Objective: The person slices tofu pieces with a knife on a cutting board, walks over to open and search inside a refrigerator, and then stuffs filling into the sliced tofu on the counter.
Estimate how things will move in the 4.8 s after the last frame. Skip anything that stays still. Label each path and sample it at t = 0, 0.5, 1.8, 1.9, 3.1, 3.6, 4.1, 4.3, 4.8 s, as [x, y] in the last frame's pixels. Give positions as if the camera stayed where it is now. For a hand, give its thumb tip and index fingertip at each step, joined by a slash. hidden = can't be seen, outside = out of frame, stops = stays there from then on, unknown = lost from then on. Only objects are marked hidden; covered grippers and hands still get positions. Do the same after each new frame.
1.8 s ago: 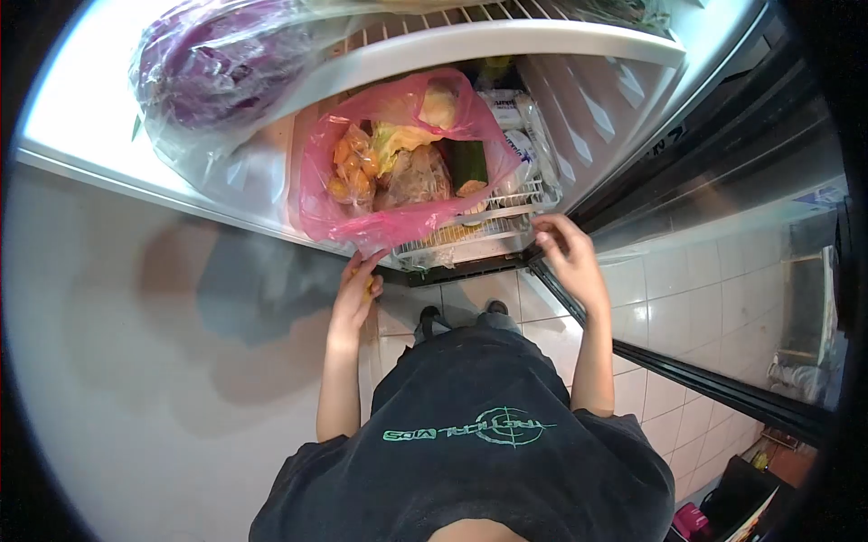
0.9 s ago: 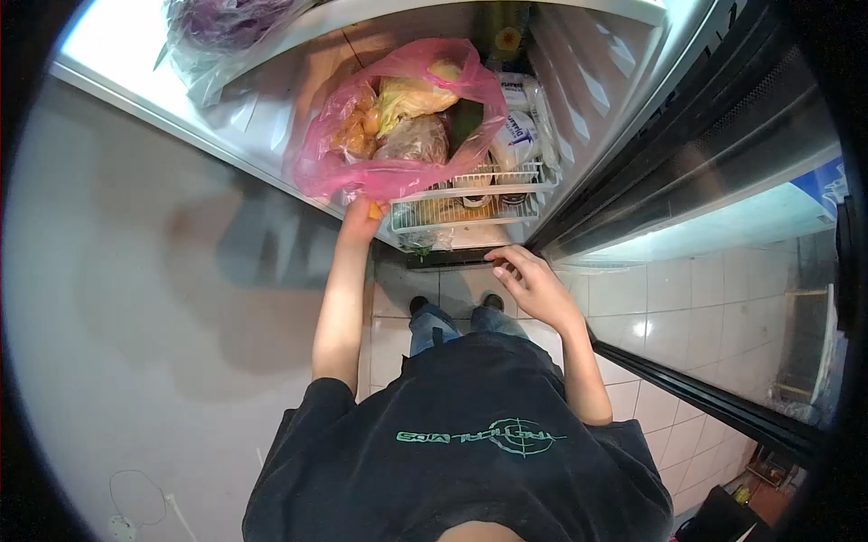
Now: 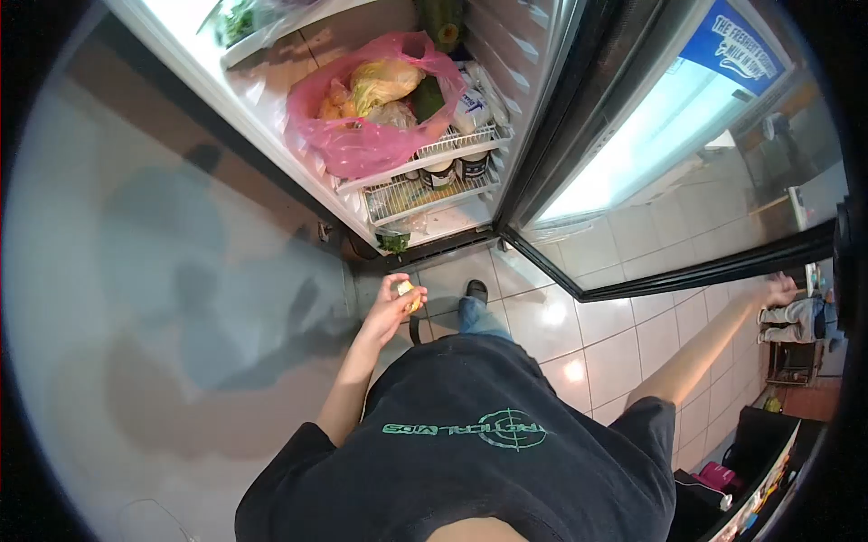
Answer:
cut piece of fried tofu: [408, 294] [366, 353] [316, 427] [317, 431] [453, 412] [649, 506] [705, 486] [735, 474] [757, 472]
glass refrigerator door: [671, 176] [652, 179] [459, 62] [451, 46] [377, 72] [377, 72] hidden hidden hidden
left hand: [416, 287]/[412, 276] [376, 358]/[362, 336] [305, 428]/[310, 413] [306, 429]/[311, 414] [451, 405]/[446, 399] [653, 489]/[653, 485] [709, 475]/[707, 474] [738, 465]/[736, 464] [757, 468]/[756, 467]
right hand: [790, 278]/[785, 274] [772, 298]/[765, 287] [283, 302]/[236, 309] [261, 275]/[212, 277] [504, 433]/[501, 419] [654, 521]/[662, 511] [707, 495]/[715, 487] [736, 480]/[744, 474] [758, 477]/[761, 475]

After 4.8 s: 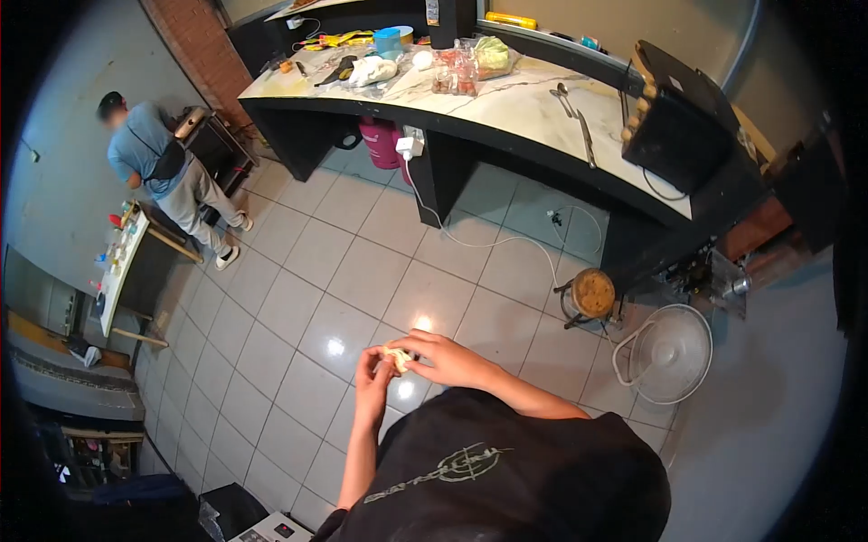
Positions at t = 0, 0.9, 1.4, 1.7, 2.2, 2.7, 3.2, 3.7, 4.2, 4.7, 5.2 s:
cut piece of fried tofu: [397, 359] [261, 134] [252, 96] [258, 79] [270, 69] [281, 62] [281, 62] [284, 61] [279, 60] stops
glass pot with black handle: hidden [278, 63] [278, 63] [278, 63] [278, 61] [280, 61] [290, 51] stops
left hand: [389, 354]/[388, 347] [261, 137]/[264, 136] [247, 97]/[250, 97] [239, 87]/[241, 92] [268, 68]/[269, 72] [271, 71]/[269, 71] [273, 62]/[275, 60] [279, 60]/[282, 59] [280, 53]/[286, 56] [276, 61]/[279, 62] [276, 59]/[280, 60]
right hand: [408, 364]/[393, 345] [263, 132]/[257, 119] [254, 97]/[254, 91] [260, 82]/[260, 74] [269, 71]/[276, 63] [280, 63]/[286, 57] [281, 64]/[287, 58] [283, 64]/[290, 57] [279, 62]/[284, 58] outside outside

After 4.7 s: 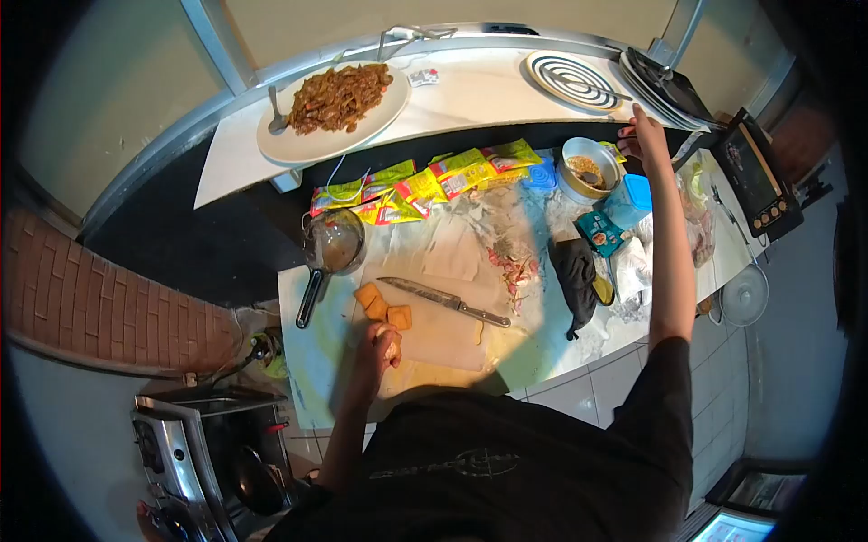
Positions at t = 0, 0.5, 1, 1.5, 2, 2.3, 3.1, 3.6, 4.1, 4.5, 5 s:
cut piece of fried tofu: [391, 348] [392, 343] [385, 346] [394, 348] [403, 349] [410, 347] [410, 339] [405, 341] [404, 341] [410, 327] [417, 285]
plate with concentric stripes: [572, 81] [570, 81] [582, 92] [595, 198] [477, 242] [465, 240] [450, 246] stops
metal fork: [605, 91] [605, 91] [613, 101] [610, 194] [489, 237] [470, 228] [445, 229] stops
left hand: [389, 329]/[394, 326] [389, 326]/[396, 321] [381, 331]/[388, 326] [384, 334]/[395, 330] [389, 336]/[403, 330] [398, 337]/[409, 332] [407, 330]/[409, 322] [403, 334]/[406, 325] [401, 332]/[403, 323] [403, 327]/[403, 316] [414, 289]/[415, 278]
right hand: [633, 99]/[629, 118] [609, 92]/[609, 106] [626, 105]/[614, 110] [663, 210]/[651, 214] [520, 247]/[510, 247] [502, 244]/[495, 243] [485, 263]/[488, 269] [460, 256]/[453, 249] [493, 233]/[487, 223] [454, 298]/[442, 289] [429, 303]/[420, 278]

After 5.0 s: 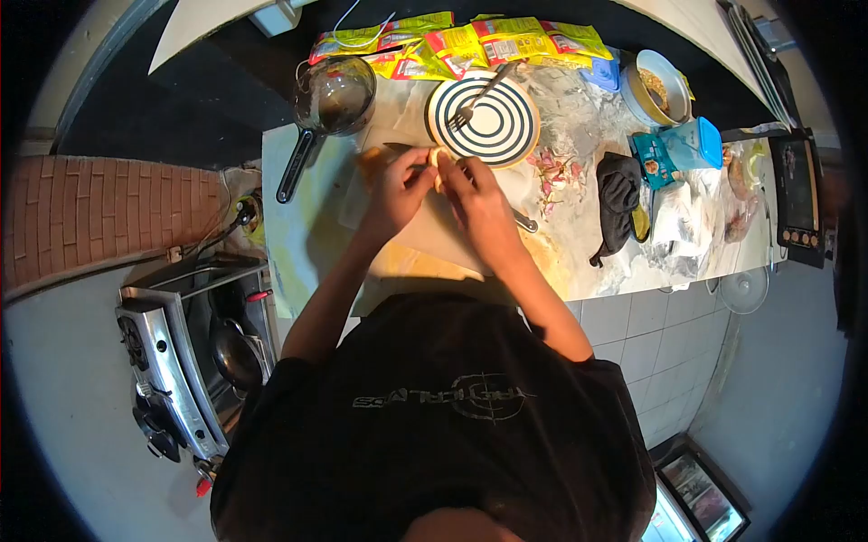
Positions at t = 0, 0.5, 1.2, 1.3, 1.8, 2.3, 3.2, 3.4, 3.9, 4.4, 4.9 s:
cut piece of fried tofu: [438, 163] [462, 133] [466, 125] [466, 123] [460, 124] [462, 128] [454, 121] [448, 120] [450, 126] stops
left hand: [433, 167]/[436, 152] [458, 137]/[460, 125] [465, 125]/[466, 112] [467, 124]/[468, 110] [464, 131]/[464, 111] [458, 133]/[462, 114] [449, 132]/[453, 112] [442, 130]/[442, 109] [440, 122]/[446, 112] [440, 122]/[447, 111] [449, 118]/[453, 112]
right hand: [451, 190]/[446, 156] [467, 152]/[470, 130] [467, 139]/[473, 116] [468, 136]/[473, 117] [465, 136]/[468, 115] [471, 132]/[472, 119] [460, 139]/[459, 113] [456, 139]/[451, 115] [456, 138]/[460, 116] [460, 134]/[459, 118] [463, 135]/[464, 121]

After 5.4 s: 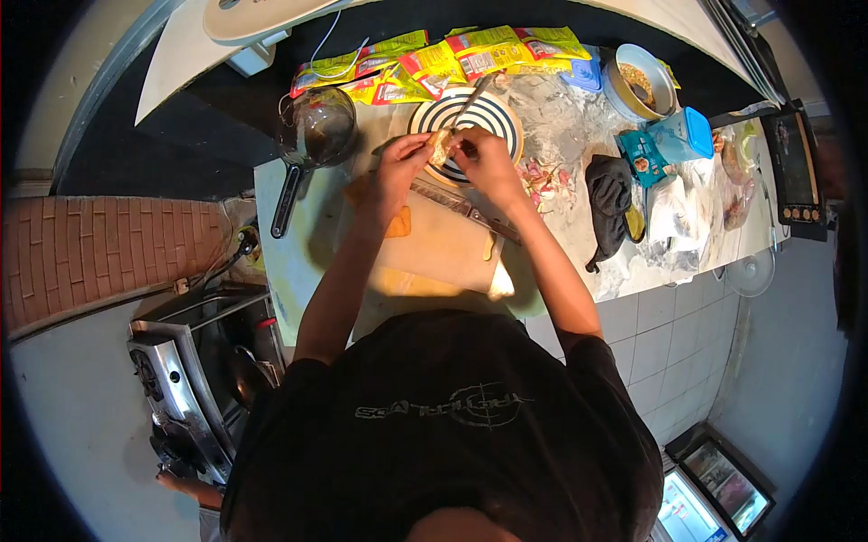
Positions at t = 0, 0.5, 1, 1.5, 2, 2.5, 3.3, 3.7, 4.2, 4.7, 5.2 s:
cut piece of fried tofu: [441, 146] [433, 146] [422, 145] [386, 160] [405, 153] [409, 161] [416, 159] [420, 160] [421, 157] [417, 163] [418, 167]
metal fork: [468, 104] [468, 104] [460, 115] [464, 98] [454, 127] [446, 144] [449, 156] [457, 155] [458, 148] [455, 158] [452, 164]
left hand: [430, 144]/[432, 134] [419, 141]/[424, 134] [404, 142]/[415, 134] [369, 151]/[383, 144] [392, 151]/[404, 144] [399, 151]/[413, 146] [395, 146]/[417, 139] [401, 145]/[422, 140] [401, 146]/[425, 143] [398, 150]/[423, 149] [397, 152]/[421, 148]
right hand: [456, 147]/[453, 139] [473, 139]/[467, 126] [476, 117]/[476, 112] [471, 106]/[456, 100] [500, 139]/[484, 128] [489, 159]/[476, 144] [484, 173]/[469, 153] [494, 171]/[477, 151] [496, 168]/[482, 149] [499, 178]/[482, 159] [494, 182]/[477, 164]

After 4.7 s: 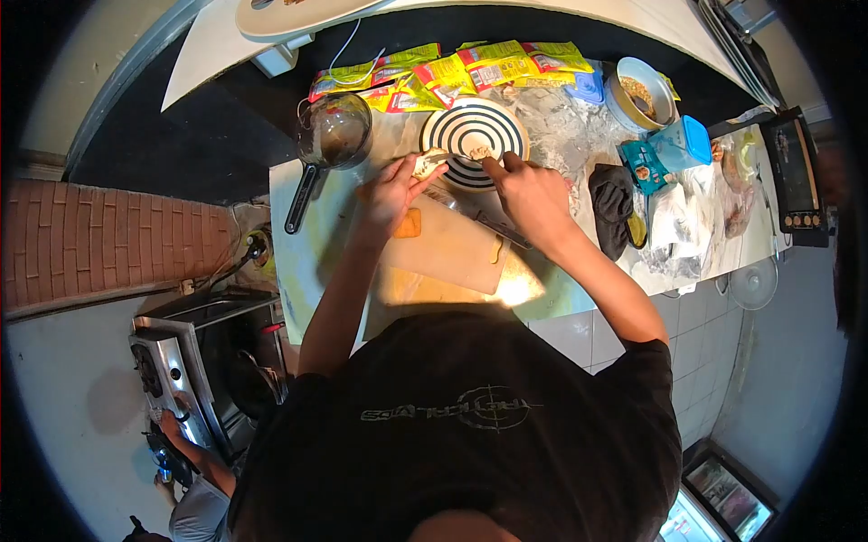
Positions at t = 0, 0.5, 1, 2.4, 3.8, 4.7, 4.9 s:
cut piece of fried tofu: [429, 165] [429, 170] [440, 157] [457, 131] [459, 133] [449, 139] [443, 142]
metal fork: [465, 159] [463, 164] [477, 150] [493, 132] [491, 136] [482, 140] [481, 144]
left hand: [411, 152]/[435, 152] [411, 154]/[433, 152] [420, 149]/[441, 147] [442, 122]/[452, 116] [447, 123]/[456, 118] [439, 125]/[455, 125] [435, 126]/[449, 127]
right hand: [506, 178]/[491, 161] [502, 183]/[485, 165] [514, 171]/[503, 159] [521, 157]/[515, 146] [514, 163]/[508, 150] [506, 174]/[501, 158] [508, 178]/[501, 162]

